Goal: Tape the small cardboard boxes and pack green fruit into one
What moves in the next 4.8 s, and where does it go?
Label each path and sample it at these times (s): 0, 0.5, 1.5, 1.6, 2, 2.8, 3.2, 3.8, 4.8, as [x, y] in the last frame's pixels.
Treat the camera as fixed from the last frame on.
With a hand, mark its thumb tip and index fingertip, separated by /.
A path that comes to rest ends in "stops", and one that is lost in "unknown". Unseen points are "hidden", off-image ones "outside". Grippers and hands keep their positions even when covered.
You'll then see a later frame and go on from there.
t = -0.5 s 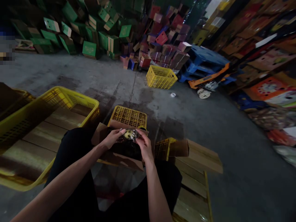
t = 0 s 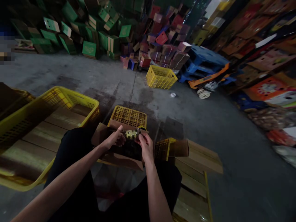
plastic-wrapped green fruit: [131, 134] [132, 135] [125, 145] [125, 146] hidden hidden hidden hidden hidden
plastic-wrapped green fruit: hidden hidden hidden hidden [115, 143] [131, 134] [131, 133] [130, 136] [131, 136]

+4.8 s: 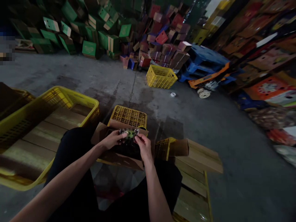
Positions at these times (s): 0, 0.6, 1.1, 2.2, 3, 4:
left hand: [127, 134]/[127, 134] [127, 136]/[129, 129] [126, 134]/[126, 125] [125, 130]/[129, 132] [130, 138]/[130, 133] [126, 133]/[127, 130]
right hand: [135, 137]/[135, 135] [138, 139]/[137, 138] [139, 135]/[139, 128] [140, 135]/[141, 135] [136, 135]/[136, 135] [135, 137]/[134, 132]

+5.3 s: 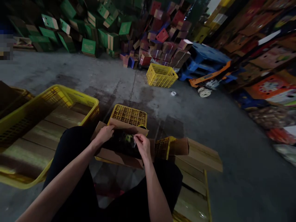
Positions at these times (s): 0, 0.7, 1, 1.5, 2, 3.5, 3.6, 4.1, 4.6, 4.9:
plastic-wrapped green fruit: hidden hidden [114, 140] [115, 126] [127, 131] [132, 133] stops
left hand: [113, 130]/[116, 128] [113, 138]/[115, 138] [113, 136]/[116, 136] [113, 122]/[115, 119] [122, 124]/[121, 126] [126, 129]/[125, 122] [126, 129]/[126, 122] [127, 132]/[127, 128] [126, 128]/[124, 130] [125, 128]/[127, 128]
right hand: [135, 136]/[134, 136] [133, 141]/[128, 136] [134, 140]/[130, 136] [132, 139]/[129, 136] [134, 134]/[132, 134] [141, 132]/[138, 133] [141, 132]/[139, 133] [140, 132]/[138, 134] [138, 134]/[136, 130] [139, 133]/[138, 132]

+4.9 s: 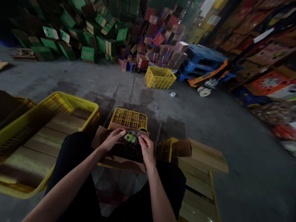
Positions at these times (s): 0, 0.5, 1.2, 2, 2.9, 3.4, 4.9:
left hand: [125, 131]/[126, 131] [127, 135]/[128, 130] [126, 133]/[126, 131] [127, 135]/[128, 132] [126, 134]/[128, 131] [128, 137]/[129, 131] [130, 142]/[129, 126]

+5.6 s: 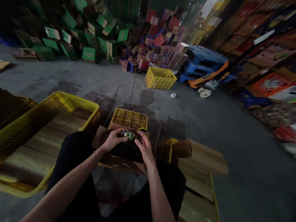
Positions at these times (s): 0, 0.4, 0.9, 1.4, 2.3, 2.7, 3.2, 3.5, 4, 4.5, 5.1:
plastic-wrapped green fruit: [129, 136] [131, 136] [131, 140] [131, 141] [131, 138] [131, 139] [135, 139] [136, 140] [136, 140] [136, 140] [130, 143]
left hand: [128, 138]/[128, 131] [125, 133]/[129, 130] [128, 138]/[132, 136] [130, 143]/[129, 136] [128, 138]/[129, 131] [124, 130]/[128, 129] [121, 131]/[121, 133] [120, 145]/[121, 139] [115, 148]/[118, 143] [123, 140]/[123, 136] [123, 133]/[125, 131]
right hand: [136, 139]/[137, 131] [135, 140]/[134, 134] [135, 140]/[133, 136] [136, 138]/[133, 135] [138, 137]/[137, 131] [136, 138]/[136, 134] [139, 138]/[138, 133] [140, 138]/[139, 134] [141, 140]/[139, 135] [141, 140]/[139, 134] [133, 141]/[132, 136]

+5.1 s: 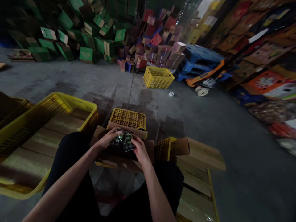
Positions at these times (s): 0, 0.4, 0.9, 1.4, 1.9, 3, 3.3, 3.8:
plastic-wrapped green fruit: [128, 141] [120, 147] hidden hidden hidden hidden hidden hidden
plastic-wrapped green fruit: hidden hidden hidden [125, 147] [129, 138] [127, 135] [129, 135] [131, 136]
left hand: [121, 132]/[123, 130] [116, 140]/[116, 135] [115, 146]/[117, 147] [122, 139]/[125, 136] [125, 137]/[126, 135] [123, 133]/[125, 131] [123, 133]/[124, 131] [124, 133]/[123, 133]
right hand: [132, 139]/[131, 135] [120, 153]/[116, 141] [129, 148]/[123, 146] [129, 145]/[125, 145] [137, 137]/[136, 134] [131, 139]/[131, 132] [135, 136]/[133, 133] [137, 136]/[136, 133]

